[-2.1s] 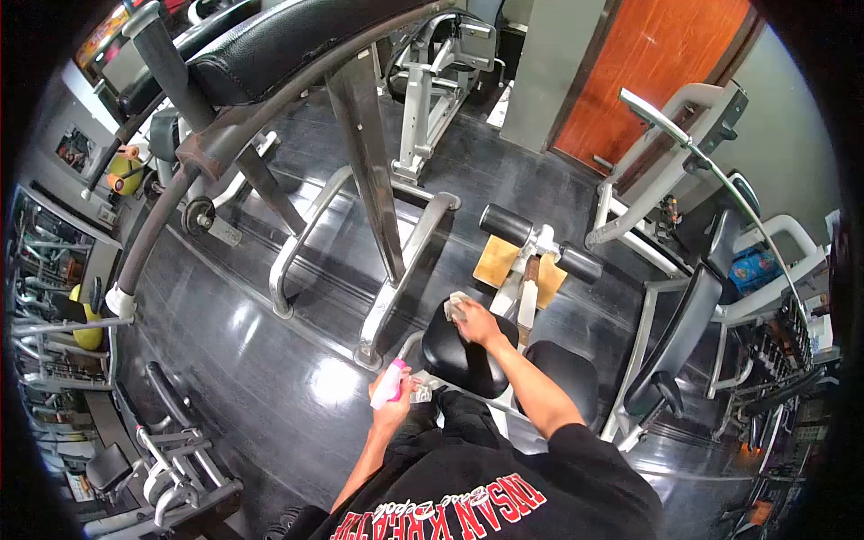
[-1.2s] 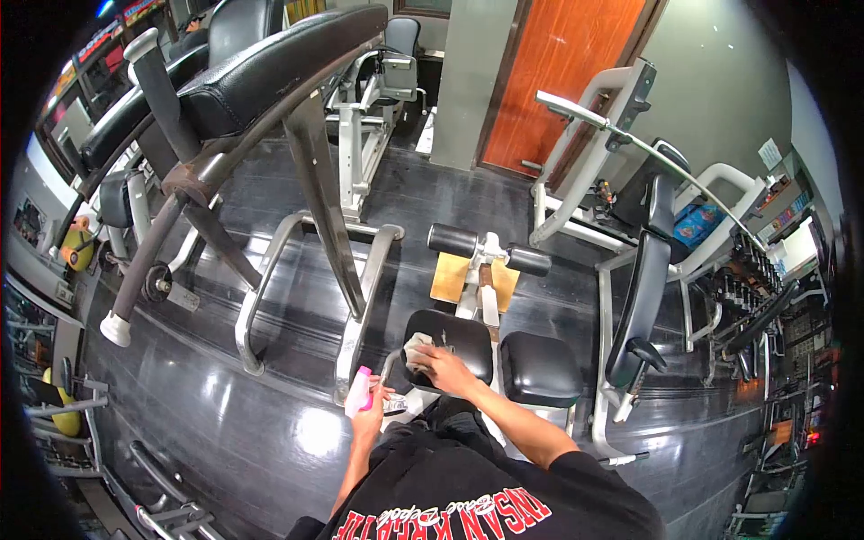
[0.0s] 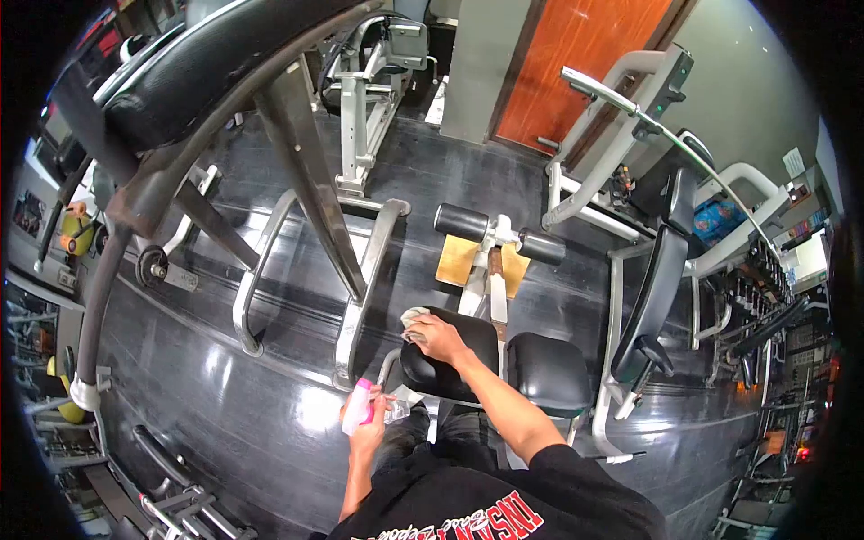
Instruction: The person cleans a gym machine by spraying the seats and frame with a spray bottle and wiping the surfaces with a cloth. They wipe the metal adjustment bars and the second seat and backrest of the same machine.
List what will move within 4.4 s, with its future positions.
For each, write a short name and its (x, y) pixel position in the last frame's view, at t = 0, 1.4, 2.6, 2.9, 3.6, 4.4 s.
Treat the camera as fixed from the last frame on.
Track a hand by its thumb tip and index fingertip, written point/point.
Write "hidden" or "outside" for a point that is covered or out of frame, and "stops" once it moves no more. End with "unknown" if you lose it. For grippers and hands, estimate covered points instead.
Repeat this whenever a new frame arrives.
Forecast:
spray bottle with pink and white trigger: (363, 406) (394, 409) (352, 432) (352, 433) (342, 459) (355, 435)
grey-beige cleaning cloth: (414, 321) (495, 322) (396, 360) (430, 352) (421, 314) (461, 375)
left hand: (381, 393)/(377, 385) (412, 398)/(410, 390) (369, 421)/(365, 412) (369, 423)/(366, 413) (354, 447)/(349, 438) (369, 424)/(366, 415)
right hand: (419, 335)/(413, 324) (490, 315)/(495, 318) (403, 374)/(393, 369) (443, 348)/(443, 333) (421, 318)/(419, 305) (472, 392)/(461, 380)

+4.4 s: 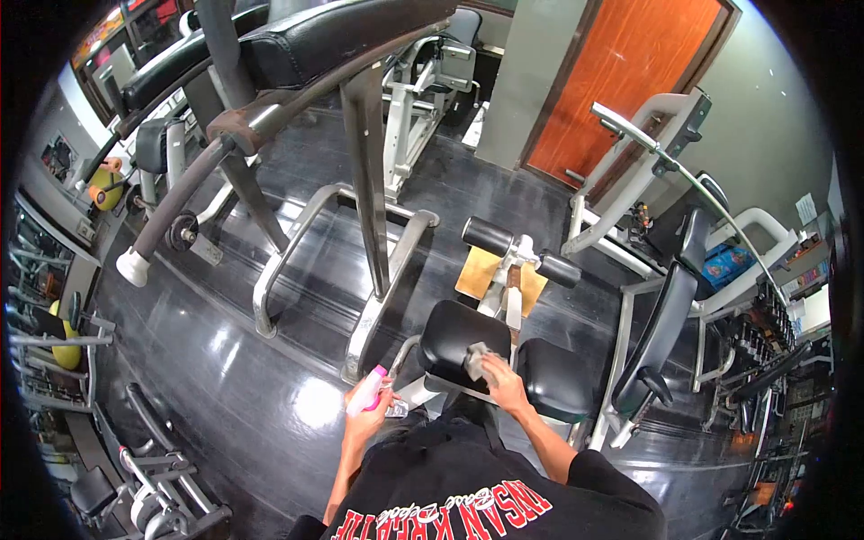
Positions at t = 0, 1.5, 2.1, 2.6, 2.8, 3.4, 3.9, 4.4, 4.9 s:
spray bottle with pink and white trigger: (373, 394) (391, 390) (373, 389) (387, 387) (390, 398) (417, 476) (401, 464) (366, 415) (409, 386)
grey-beige cleaning cloth: (477, 360) (489, 320) (431, 361) (491, 389) (508, 393) (492, 442) (440, 422) (431, 380) (475, 401)
left hand: (388, 385)/(387, 376) (409, 385)/(408, 374) (392, 381)/(389, 371) (404, 381)/(398, 361) (410, 392)/(407, 375) (434, 473)/(429, 449) (415, 458)/(407, 432) (383, 410)/(378, 388) (427, 382)/(431, 370)
right hand: (484, 378)/(476, 364) (488, 328)/(487, 317) (429, 382)/(417, 374) (508, 404)/(495, 396) (513, 407)/(505, 394) (500, 436)/(495, 428) (458, 410)/(441, 408) (445, 377)/(437, 368) (490, 399)/(484, 389)

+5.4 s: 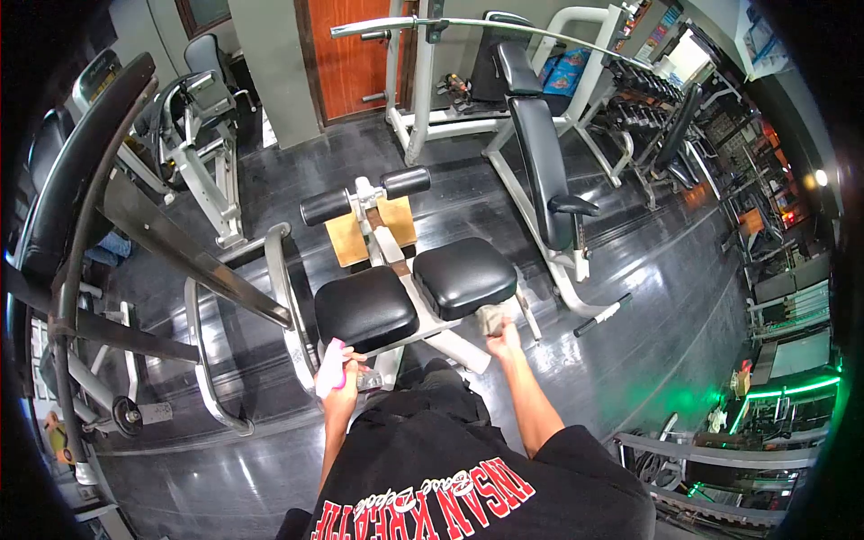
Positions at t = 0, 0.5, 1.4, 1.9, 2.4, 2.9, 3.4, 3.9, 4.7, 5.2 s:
spray bottle with pink and white trigger: (337, 370) (336, 372) (321, 393) (313, 405) (301, 420) (296, 441) (316, 427) (339, 404) (340, 408) (374, 385)
grey-beige cleaning cloth: (491, 320) (439, 344) (405, 352) (508, 316) (427, 342) (361, 375) (469, 329) (398, 357) (398, 359) (493, 323)
left hand: (351, 357)/(349, 344) (350, 361)/(347, 344) (334, 380)/(331, 370) (321, 392)/(315, 384) (310, 406)/(305, 397) (304, 426)/(298, 417) (324, 412)/(319, 404) (353, 391)/(350, 383) (355, 391)/(346, 381) (389, 372)/(384, 357)
right hand: (504, 311)/(496, 306) (437, 337)/(440, 339) (409, 338)/(411, 341) (514, 304)/(510, 299) (431, 332)/(429, 330) (365, 358)/(352, 362) (486, 316)/(474, 312) (412, 342)/(412, 341) (406, 341)/(393, 342) (504, 307)/(490, 302)

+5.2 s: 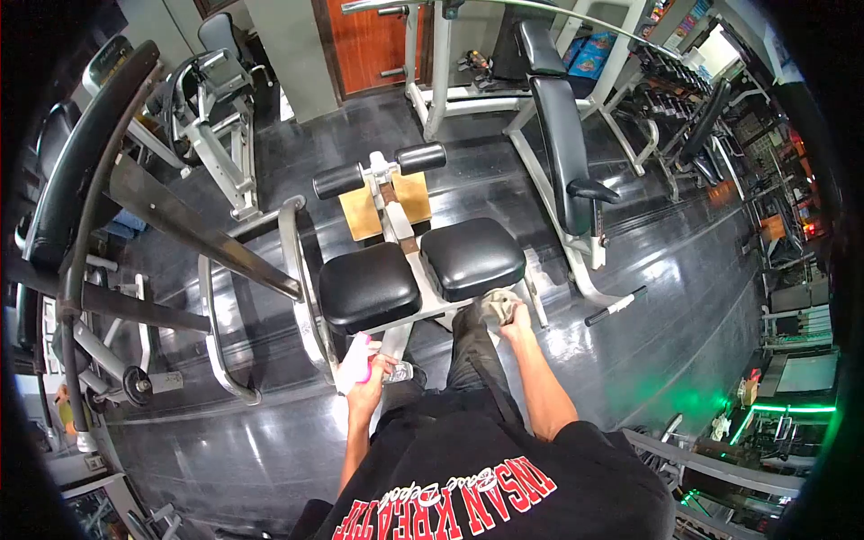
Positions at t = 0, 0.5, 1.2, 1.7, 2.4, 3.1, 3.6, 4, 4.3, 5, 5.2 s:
spray bottle with pink and white trigger: (363, 364) (359, 344) (351, 341) (356, 348) (358, 350) (351, 357) (359, 349) (369, 330) (373, 330) (385, 338) (388, 334)
grey-beige cleaning cloth: (498, 306) (508, 308) (426, 343) (490, 306) (497, 302) (443, 318) (431, 279) (415, 249) (414, 243) (419, 271) (423, 275)
left hand: (380, 353)/(375, 337) (377, 335)/(374, 326) (371, 331)/(366, 319) (373, 338)/(365, 320) (374, 339)/(374, 329) (364, 350)/(353, 325) (375, 341)/(369, 321) (386, 323)/(372, 300) (388, 317)/(377, 304) (398, 327)/(384, 315) (401, 323)/(387, 310)
right hand: (511, 291)/(496, 285) (530, 292)/(518, 289) (437, 324)/(434, 324) (493, 292)/(499, 289) (502, 291)/(505, 287) (454, 303)/(440, 300) (438, 281)/(425, 252) (413, 244)/(407, 241) (412, 223)/(410, 222) (433, 305)/(430, 303) (437, 313)/(434, 309)

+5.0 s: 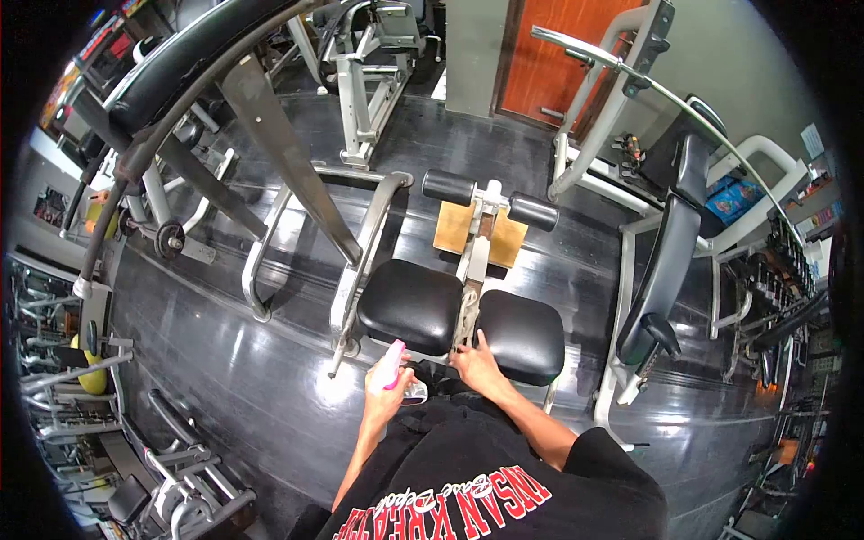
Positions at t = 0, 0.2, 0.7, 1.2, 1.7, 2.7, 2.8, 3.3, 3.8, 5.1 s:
spray bottle with pink and white trigger: (393, 370) (398, 369) (398, 376) (391, 378) (393, 376) (391, 381) (394, 377) (407, 377) (404, 405) (473, 372)
grey-beige cleaning cloth: (464, 324) (465, 331) (466, 330) (463, 328) (457, 353) (465, 322) (464, 324) (479, 364) (542, 377) (579, 347)
left hand: (409, 368)/(406, 350) (415, 367)/(411, 347) (415, 374)/(414, 355) (406, 374)/(401, 354) (408, 372)/(403, 352) (405, 380)/(402, 363) (409, 376)/(407, 360) (427, 374)/(424, 353) (423, 404)/(425, 387) (494, 374)/(491, 356)
right hand: (456, 361)/(455, 357) (455, 371)/(455, 366) (464, 306)/(468, 298) (466, 349)/(468, 336) (464, 355)/(471, 357) (461, 339)/(463, 334) (458, 350)/(460, 344) (506, 375)/(500, 365) (553, 384)/(556, 376) (593, 352)/(593, 346)

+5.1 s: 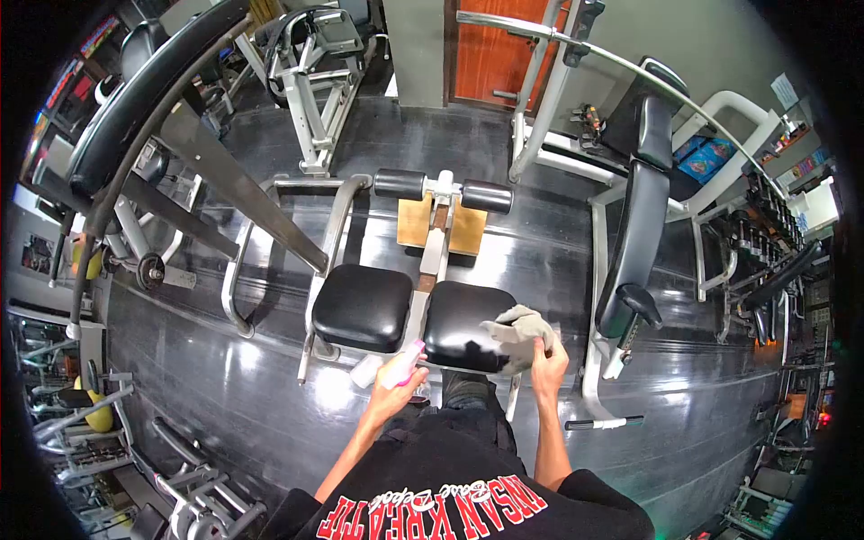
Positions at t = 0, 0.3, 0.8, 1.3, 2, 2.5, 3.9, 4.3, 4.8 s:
spray bottle with pink and white trigger: (405, 367) (418, 362) (418, 354) (425, 347) (413, 359) (424, 365) (444, 357) (421, 364) (426, 355)
grey-beige cleaning cloth: (521, 332) (487, 328) (482, 327) (486, 340) (526, 338) (526, 333) (536, 333) (491, 285) (474, 282)
left hand: (426, 367)/(423, 350) (438, 359)/(435, 343) (436, 353)/(430, 339) (443, 348)/(437, 332) (429, 360)/(424, 341) (440, 366)/(437, 353) (452, 361)/(450, 352) (432, 364)/(430, 356) (439, 355)/(439, 347)
right hand: (536, 336)/(536, 330) (503, 341)/(508, 327) (501, 348)/(501, 320) (496, 338)/(511, 319) (539, 332)/(529, 321) (548, 320)/(535, 308) (553, 326)/(538, 317) (495, 290)/(498, 278) (481, 285)/(482, 277)

